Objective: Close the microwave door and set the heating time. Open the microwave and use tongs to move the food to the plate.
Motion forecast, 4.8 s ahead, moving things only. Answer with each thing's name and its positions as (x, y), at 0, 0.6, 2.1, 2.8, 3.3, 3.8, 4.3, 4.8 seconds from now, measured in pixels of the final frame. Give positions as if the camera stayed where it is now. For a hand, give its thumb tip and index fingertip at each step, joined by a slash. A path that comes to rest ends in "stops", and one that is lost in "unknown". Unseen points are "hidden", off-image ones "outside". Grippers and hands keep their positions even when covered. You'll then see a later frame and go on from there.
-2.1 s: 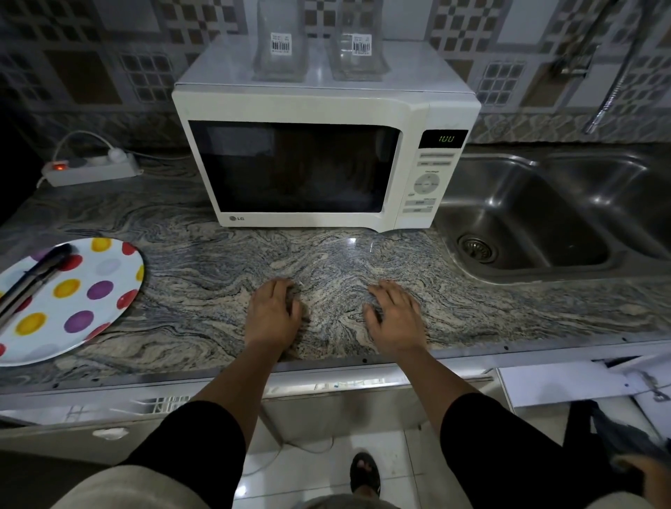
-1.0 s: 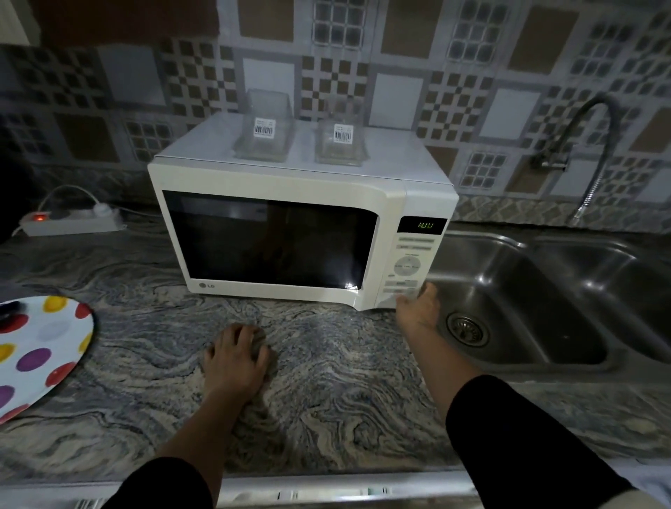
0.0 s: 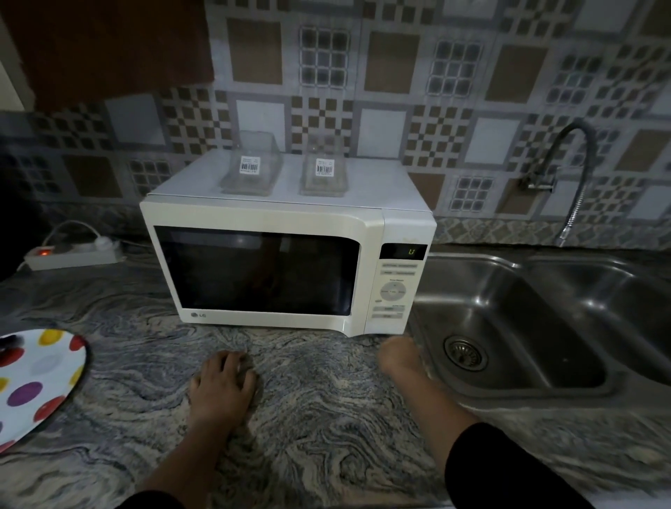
white microwave door: (262, 270) (269, 270) (115, 378) (44, 400) (48, 376) stops
polka-dot plate: (27, 382) (27, 382) (27, 382) (27, 382) (27, 382) (11, 398) (28, 406) outside
metal tongs: (7, 343) (7, 343) (7, 343) (7, 343) (7, 343) outside (20, 369) outside
left hand: (250, 367)/(241, 352) (306, 224)/(297, 197) (66, 304)/(103, 268) outside outside outside outside outside
right hand: (388, 346)/(391, 345) (353, 301)/(347, 292) outside outside outside (2, 407)/(60, 378) (48, 398)/(70, 403) (4, 424)/(31, 419)

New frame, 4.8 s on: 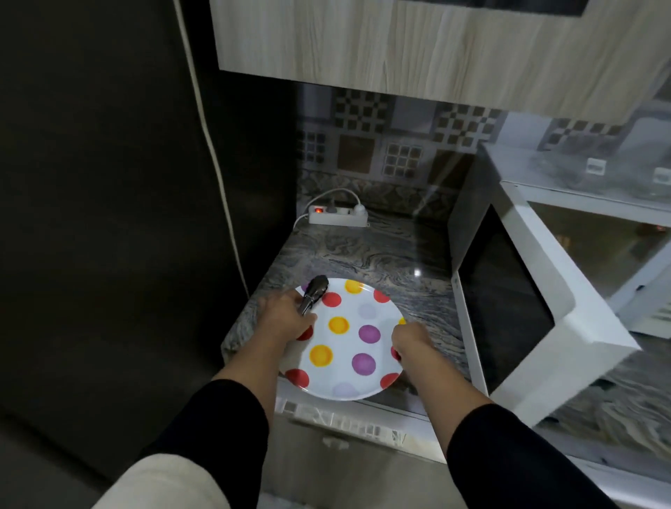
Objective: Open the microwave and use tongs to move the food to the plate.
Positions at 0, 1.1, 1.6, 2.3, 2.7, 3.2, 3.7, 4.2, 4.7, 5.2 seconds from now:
polka-dot plate: (342, 339) outside outside outside outside (632, 397) (580, 375) (568, 373) stops
metal tongs: (308, 300) outside outside outside outside (633, 345) (580, 330) (597, 294) outside outside
left hand: (315, 315)/(300, 305) outside/(328, 479) outside (635, 507)/(591, 463) (617, 433)/(584, 414) (571, 346)/(555, 337) (532, 337)/(514, 323) (538, 311)/(521, 297) (584, 275)/(579, 274) (629, 302)/(618, 307)
right hand: (396, 332)/(395, 334) outside outside outside outside outside (650, 361)/(640, 370) (642, 345)/(635, 345) (602, 306)/(592, 320) (614, 313)/(611, 306)

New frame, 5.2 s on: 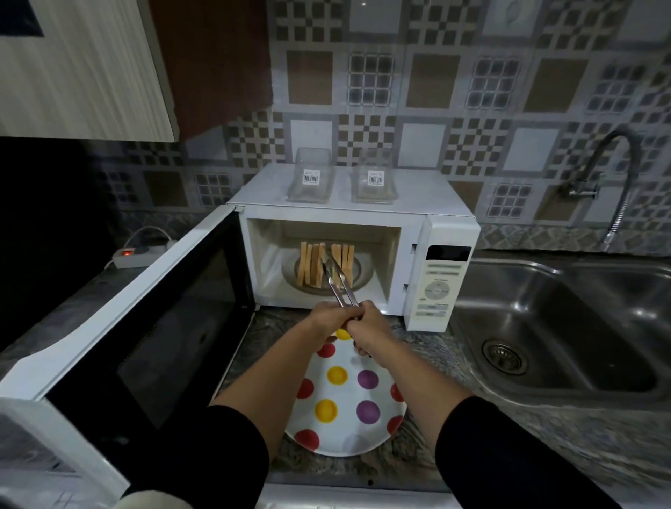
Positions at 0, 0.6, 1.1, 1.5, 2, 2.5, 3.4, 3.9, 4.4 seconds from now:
metal tongs: (341, 289) (336, 302) (351, 299) (361, 288) (345, 273) (343, 267) (354, 319) (360, 359) (374, 384)
sliced bread sandwich: (343, 263) (343, 263) (343, 263) (343, 263) (343, 263) (344, 260) (357, 307) (360, 354) (369, 378)
left hand: (361, 308)/(360, 313) (327, 279)/(327, 288) (333, 297)/(336, 314) (288, 330)/(272, 338) (286, 322)/(257, 324) (285, 334)/(261, 343) (282, 344)/(270, 337) (286, 361)/(279, 358) (288, 371)/(276, 373)
right hand: (347, 321)/(350, 314) (331, 337)/(340, 330) (339, 314)/(362, 308) (347, 301)/(365, 301) (332, 286)/(345, 292) (333, 278)/(339, 284) (349, 332)/(354, 338) (351, 381)/(368, 387) (356, 410)/(381, 400)

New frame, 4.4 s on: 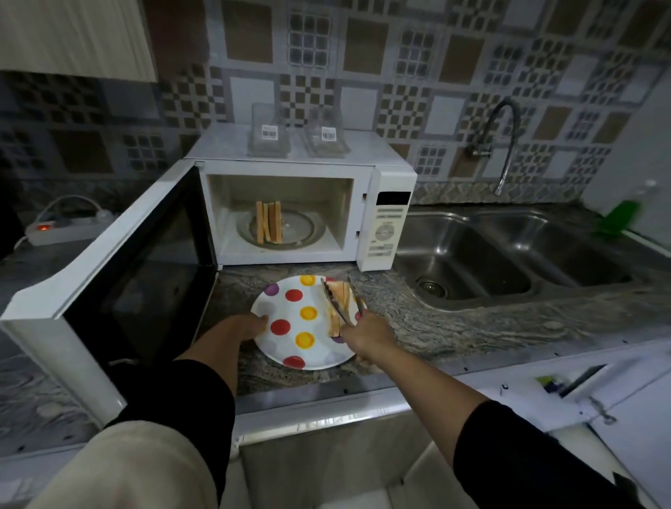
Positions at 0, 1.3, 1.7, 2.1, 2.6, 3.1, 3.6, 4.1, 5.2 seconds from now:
metal tongs: (347, 307) (280, 210) (279, 215) (284, 217) (288, 219) (297, 286) (316, 315) (306, 289) (256, 300)
sliced bread sandwich: (268, 222) (268, 222) (272, 220) (276, 219) (282, 220) (289, 287) (302, 325) stops
right hand: (336, 328)/(352, 320) (275, 227)/(280, 234) (274, 231)/(275, 242) (280, 232)/(283, 240) (285, 233)/(288, 245) (295, 306)/(297, 318) (312, 333)/(329, 345) (295, 311)/(325, 308) (272, 343)/(271, 345)

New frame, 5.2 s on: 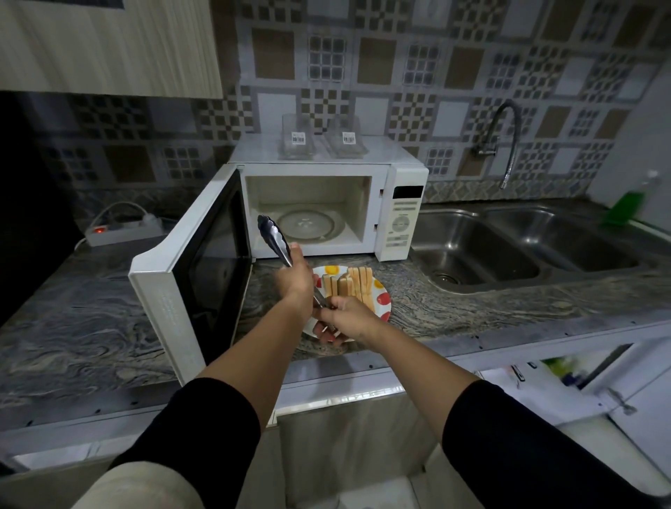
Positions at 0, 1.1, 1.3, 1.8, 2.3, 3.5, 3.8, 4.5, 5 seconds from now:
polka-dot plate: (346, 304) (346, 304) (346, 304) (346, 304) (343, 303) (341, 326) (330, 364) (301, 491) outside
metal tongs: (298, 275) (313, 260) (313, 260) (296, 286) (307, 293) (308, 296) (294, 321) (249, 435) outside
left hand: (296, 244)/(310, 268) (330, 286)/(328, 286) (323, 268)/(321, 270) (301, 273)/(307, 276) (305, 288)/(304, 291) (302, 293)/(280, 305) (289, 324)/(273, 328) (241, 430)/(211, 425) outside
right hand: (313, 309)/(311, 312) (317, 284)/(337, 269) (314, 280)/(336, 268) (320, 270)/(331, 275) (380, 268)/(383, 273) (379, 294)/(383, 306) (383, 331)/(386, 341) (370, 448)/(375, 449) outside

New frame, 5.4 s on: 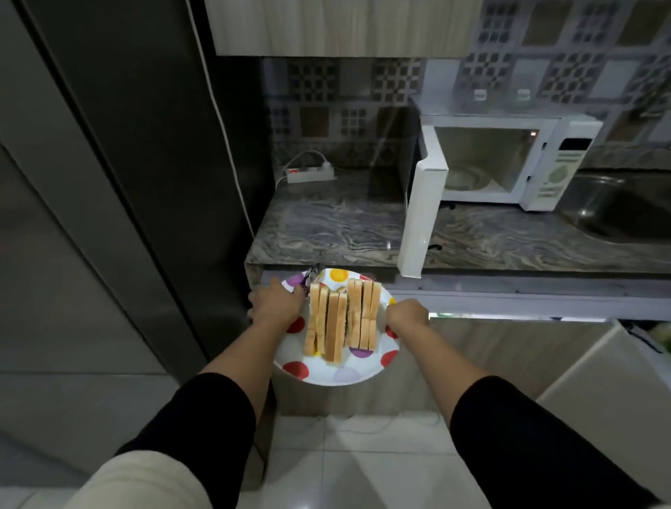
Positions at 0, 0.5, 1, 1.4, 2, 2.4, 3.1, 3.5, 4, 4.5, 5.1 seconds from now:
white microwave door: (421, 194) (421, 194) (421, 194) (421, 194) (421, 194) (419, 187) (452, 190) (467, 185) (473, 176) (475, 170) (476, 166)
polka-dot plate: (335, 326) (322, 275) (324, 237) (323, 232) (322, 226) stops
metal tongs: (307, 282) (297, 248) (300, 224) stops
left hand: (297, 284)/(274, 282) (289, 247)/(268, 249) (296, 223)/(283, 232) (299, 218)/(284, 225) (306, 191)/(296, 197) (364, 149)/(363, 145) (459, 156)/(474, 129) (477, 157)/(493, 124) (485, 151)/(495, 118) (503, 145)/(498, 112) (506, 147)/(503, 111)
right hand: (391, 316)/(390, 322) (368, 255)/(372, 263) (353, 217)/(364, 224) (351, 217)/(361, 225) (365, 181)/(376, 176) (396, 146)/(413, 130) (480, 167)/(495, 150) (511, 173)/(524, 144) (532, 158)/(544, 124) (534, 147)/(541, 119) (533, 130)/(538, 114)

